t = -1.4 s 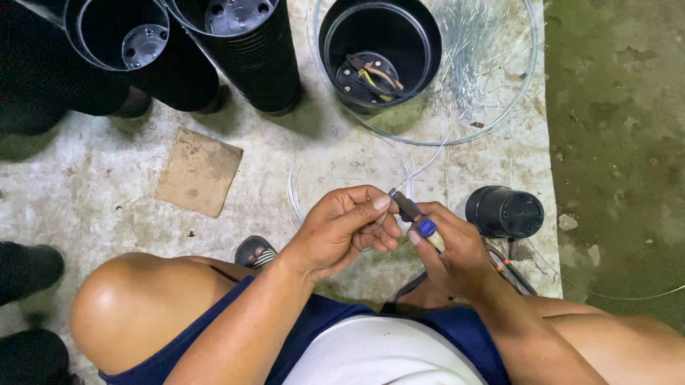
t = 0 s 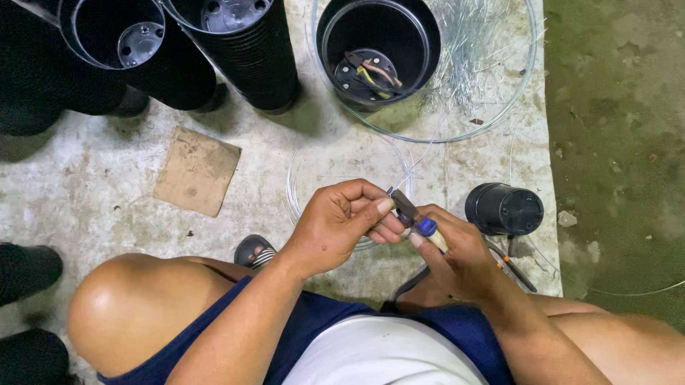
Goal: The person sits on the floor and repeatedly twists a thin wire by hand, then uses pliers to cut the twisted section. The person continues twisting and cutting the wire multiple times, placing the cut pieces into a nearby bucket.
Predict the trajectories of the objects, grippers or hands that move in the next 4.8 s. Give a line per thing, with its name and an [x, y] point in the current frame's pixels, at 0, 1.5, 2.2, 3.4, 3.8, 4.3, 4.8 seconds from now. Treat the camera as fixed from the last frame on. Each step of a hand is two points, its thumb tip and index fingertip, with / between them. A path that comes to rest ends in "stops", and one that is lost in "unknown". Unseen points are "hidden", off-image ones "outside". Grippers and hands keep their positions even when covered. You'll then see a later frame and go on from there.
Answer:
pliers with blue and cream handles: [422, 222] [527, 191] [523, 195] hidden hidden [526, 214] [526, 214]
twisted bunch of thin wires: [394, 188] [402, 131] [419, 169] [445, 178] [470, 178] [487, 179] [382, 169]
left hand: [385, 204]/[394, 209] [386, 198]/[395, 186] [392, 201]/[402, 202] [403, 219]/[398, 233] [407, 227]/[402, 235] [407, 229]/[403, 238] [383, 188]/[390, 189]
right hand: [415, 240]/[412, 228] [515, 193]/[550, 190] [486, 169]/[497, 158] [484, 148]/[474, 147] [529, 138]/[519, 137] [583, 126]/[569, 126] [429, 187]/[421, 189]

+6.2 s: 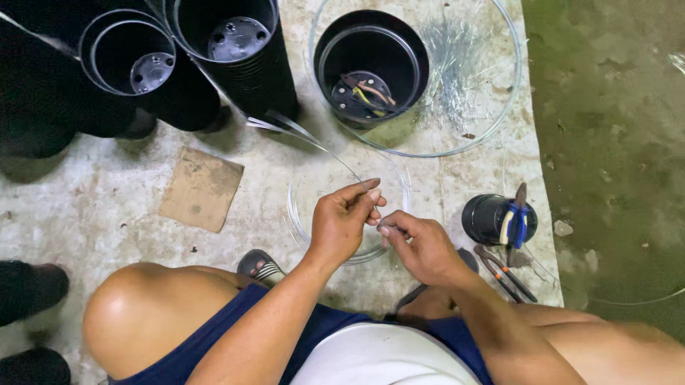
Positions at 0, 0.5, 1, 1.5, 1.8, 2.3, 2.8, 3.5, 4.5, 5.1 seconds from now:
twisted bunch of thin wires: [340, 163] [329, 173] [328, 176] [322, 175] [310, 167] [326, 164] [331, 162] [377, 166] hidden hidden
left hand: [375, 193]/[381, 182] [333, 163]/[338, 154] [308, 147]/[314, 136] [291, 139]/[299, 126] [258, 127]/[269, 116] [308, 152]/[313, 135] [359, 183]/[366, 178] [327, 149]/[318, 126] [359, 180]/[343, 146] [366, 190]/[353, 155]
right hand: [388, 232]/[382, 229] [387, 243]/[387, 237] [390, 245]/[390, 240] [390, 247]/[389, 241] [394, 240]/[391, 239] [403, 229]/[399, 228] [397, 231]/[394, 224] [412, 201]/[409, 195] [410, 218]/[420, 221] [392, 213]/[396, 214]

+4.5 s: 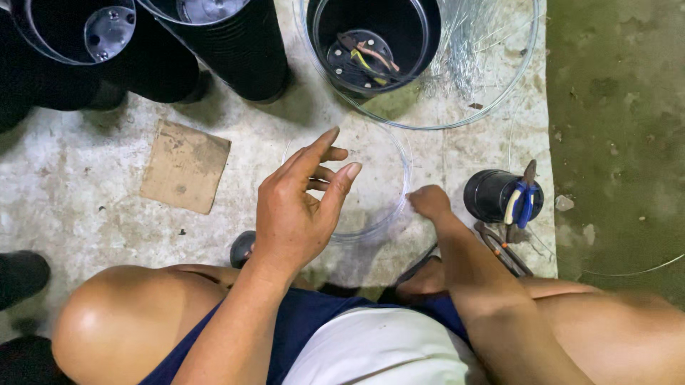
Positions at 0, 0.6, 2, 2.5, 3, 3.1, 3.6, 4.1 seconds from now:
thin curved wire strand: hidden hidden hidden hidden [374, 180] [384, 174] [489, 178] [592, 113]
thin curved wire strand: hidden hidden hidden hidden hidden hidden [370, 202] [275, 135]
left hand: [355, 171]/[337, 130] [363, 182]/[349, 140] [354, 179]/[345, 148] [336, 195]/[330, 193] [347, 192]/[346, 189] [350, 185]/[348, 183] [385, 217]/[395, 204] [304, 169]/[265, 123]
right hand: [405, 197]/[416, 201] [387, 193]/[391, 194] [364, 204]/[358, 197] [363, 195]/[362, 191] [379, 186]/[378, 172] [391, 180]/[396, 167] [520, 135]/[517, 117] [571, 135]/[552, 121]

